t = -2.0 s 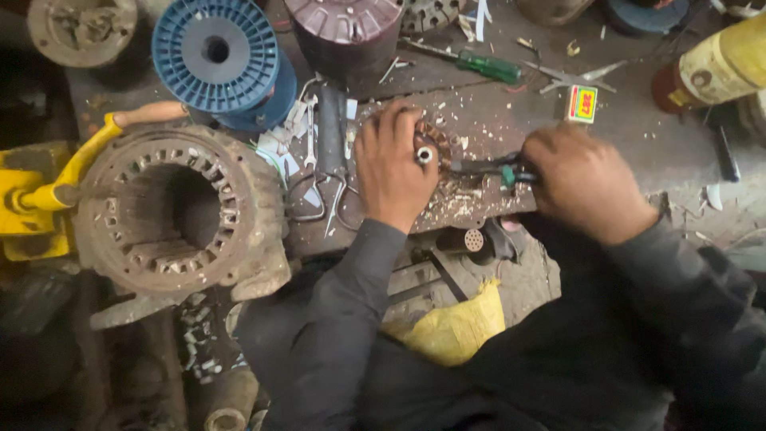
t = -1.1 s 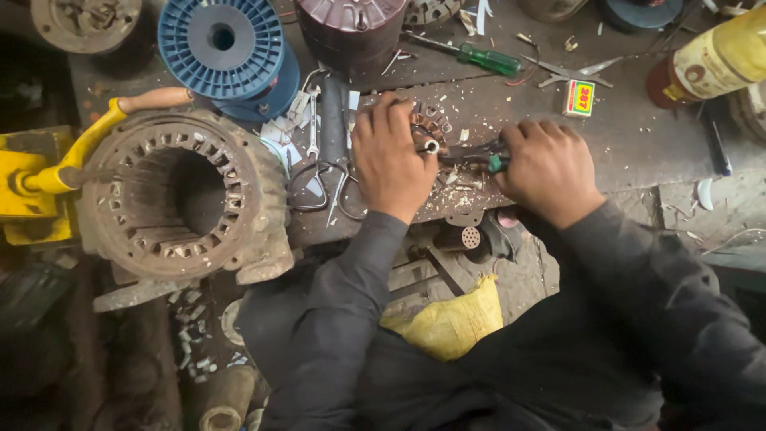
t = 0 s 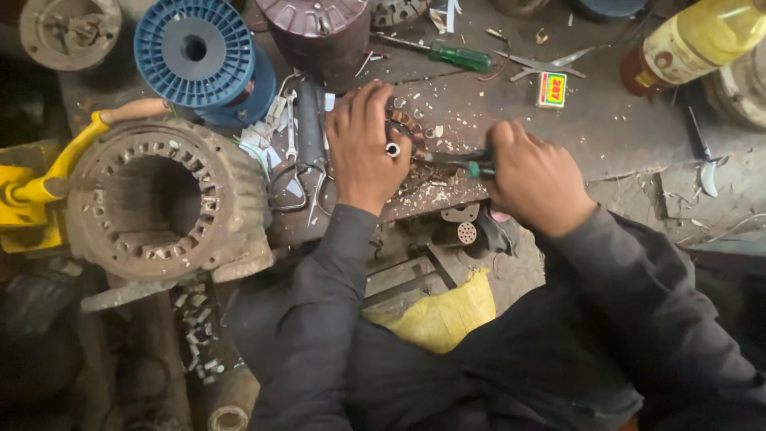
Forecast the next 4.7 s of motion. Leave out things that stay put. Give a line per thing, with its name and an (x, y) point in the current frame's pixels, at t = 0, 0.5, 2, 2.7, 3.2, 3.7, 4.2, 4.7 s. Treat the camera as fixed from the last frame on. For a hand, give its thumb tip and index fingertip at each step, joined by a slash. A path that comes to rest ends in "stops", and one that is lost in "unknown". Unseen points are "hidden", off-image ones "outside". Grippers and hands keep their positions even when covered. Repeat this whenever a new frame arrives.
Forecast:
green-handled pliers: (464, 162) (479, 140) (470, 131) (473, 141) (473, 141) (467, 144) (470, 130) (470, 137)
left hand: (394, 130)/(386, 87) (401, 124)/(389, 82) (405, 133)/(396, 95) (406, 133)/(404, 95) (402, 130)/(405, 96) (403, 132)/(405, 97) (409, 133)/(400, 95) (409, 132)/(412, 98)
right hand: (493, 171)/(502, 145) (496, 195)/(493, 144) (491, 127)/(490, 108) (503, 158)/(503, 120) (511, 152)/(507, 138) (497, 149)/(491, 127) (492, 142)/(494, 111) (491, 148)/(494, 123)

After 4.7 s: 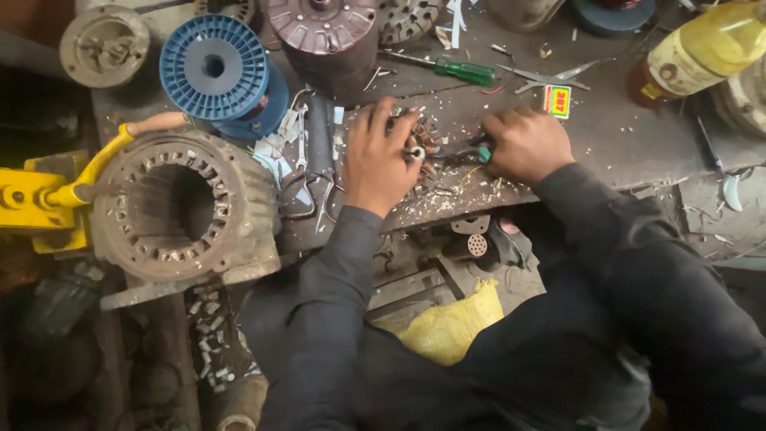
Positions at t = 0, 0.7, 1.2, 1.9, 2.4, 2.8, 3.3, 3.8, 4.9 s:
green-handled pliers: (472, 148) (468, 151) (462, 161) (467, 155) (469, 175) (472, 166) (496, 152) (478, 153) (478, 145)
left hand: (411, 145)/(413, 113) (404, 144)/(407, 115) (404, 146)/(406, 115) (409, 142)/(411, 113) (409, 144)/(419, 104) (418, 145)/(388, 97) (414, 140)/(398, 102) (413, 142)/(401, 103) (421, 152)/(415, 107)
right hand: (492, 158)/(494, 134) (509, 162)/(495, 146) (491, 178)/(484, 162) (484, 162)/(490, 140) (503, 191)/(504, 178) (507, 174)/(506, 159) (529, 164)/(508, 144) (505, 171)/(491, 146) (506, 144)/(505, 133)

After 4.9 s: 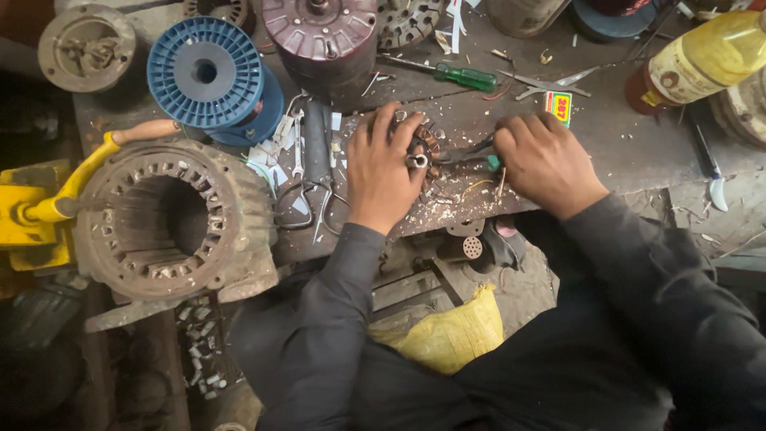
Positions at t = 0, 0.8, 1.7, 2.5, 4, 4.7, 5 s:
left hand: (422, 161)/(416, 115) (426, 161)/(403, 140) (418, 148)/(414, 113) stops
right hand: (510, 154)/(509, 143) (503, 158)/(500, 129) (514, 181)/(504, 152) (526, 176)/(516, 161) (522, 180)/(514, 157) (533, 176)/(519, 163) (513, 194)/(521, 166)

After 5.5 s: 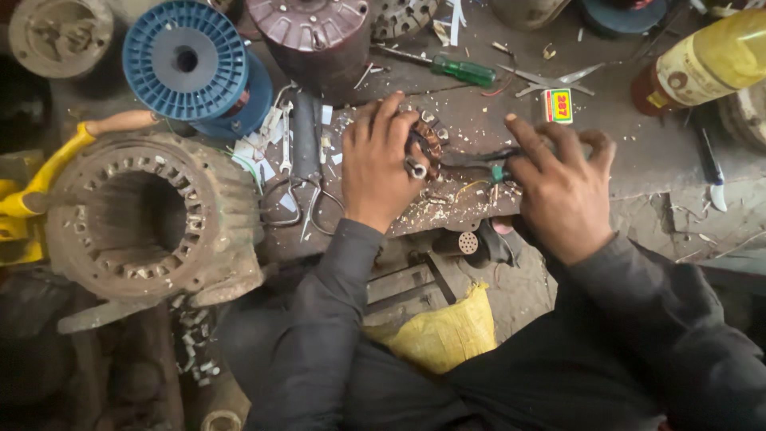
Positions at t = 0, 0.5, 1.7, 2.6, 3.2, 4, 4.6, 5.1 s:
green-handled pliers: (487, 164) (480, 167) (464, 173) (482, 137) (481, 163) (474, 156) (479, 140) (479, 133)
small copper-wound stator with shaft: (415, 152) (413, 156) (416, 157) (411, 133) (424, 144) (418, 142) (416, 131) (413, 129)
left hand: (411, 149)/(407, 116) (411, 148)/(409, 118) (415, 151)/(417, 124) (423, 142)/(408, 112) (424, 135)/(418, 98) (439, 142)/(419, 92) (429, 137)/(405, 100) (422, 129)/(394, 98)
right hand: (535, 180)/(524, 172) (520, 172)/(498, 148) (487, 192)/(487, 182) (507, 147)/(509, 128) (503, 177)/(515, 148) (502, 169)/(502, 148) (494, 152)/(504, 125) (496, 147)/(495, 113)

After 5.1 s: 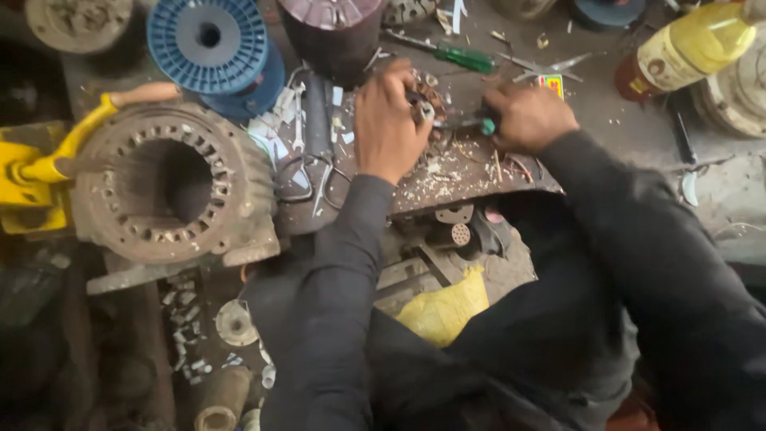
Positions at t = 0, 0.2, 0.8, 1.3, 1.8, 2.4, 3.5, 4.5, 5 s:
green-handled pliers: (476, 122) (485, 140) (488, 132) (478, 137) (470, 140) (471, 134) (471, 135) (473, 129) (464, 138)
small copper-wound stator with shaft: (420, 115) (415, 123) stops
left hand: (427, 116)/(404, 86) (416, 117)/(405, 68) (420, 130)/(428, 92) (409, 123)/(425, 91) stops
right hand: (492, 135)/(490, 104) (508, 158)/(515, 134) (501, 155)/(508, 135) (508, 151)/(496, 129) (496, 153)/(494, 144) (494, 132)/(498, 113) (498, 149)/(503, 111) (506, 138)/(493, 128) (491, 156)/(483, 141)

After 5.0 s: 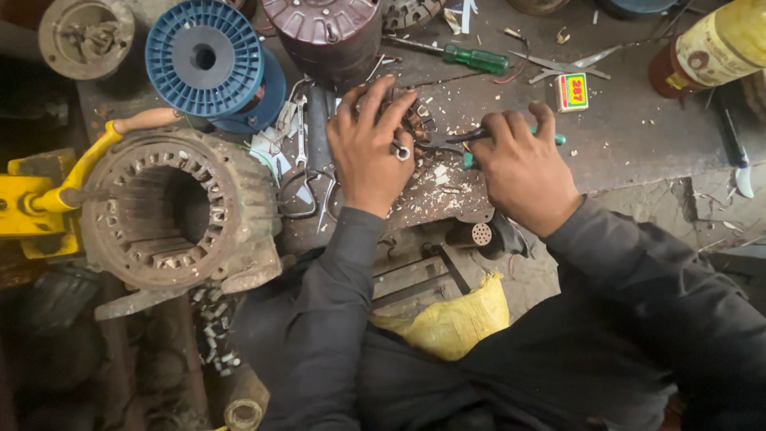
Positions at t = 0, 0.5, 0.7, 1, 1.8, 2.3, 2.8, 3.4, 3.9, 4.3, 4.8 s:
green-handled pliers: (461, 146) (464, 141) (464, 143) (466, 138) (463, 135) (466, 139) (468, 129) (468, 137) (468, 147) (461, 155) (467, 148)
left hand: (397, 133)/(410, 97) (400, 135)/(415, 98) (401, 136)/(416, 98) (399, 138)/(416, 98) (399, 136)/(409, 99) (399, 137)/(410, 98) (400, 135)/(417, 105) (397, 128)/(407, 87) (402, 125)/(410, 96) (409, 123)/(418, 97) (417, 121)/(417, 95)
right hand: (491, 166)/(482, 149) (500, 152)/(482, 137) (501, 154)/(485, 140) (501, 145)/(487, 134) (494, 126)/(484, 90) (491, 139)/(489, 110) (493, 141)/(495, 105) (489, 138)/(498, 113) (507, 164)/(496, 149) (491, 175)/(485, 158) (494, 158)/(491, 139)

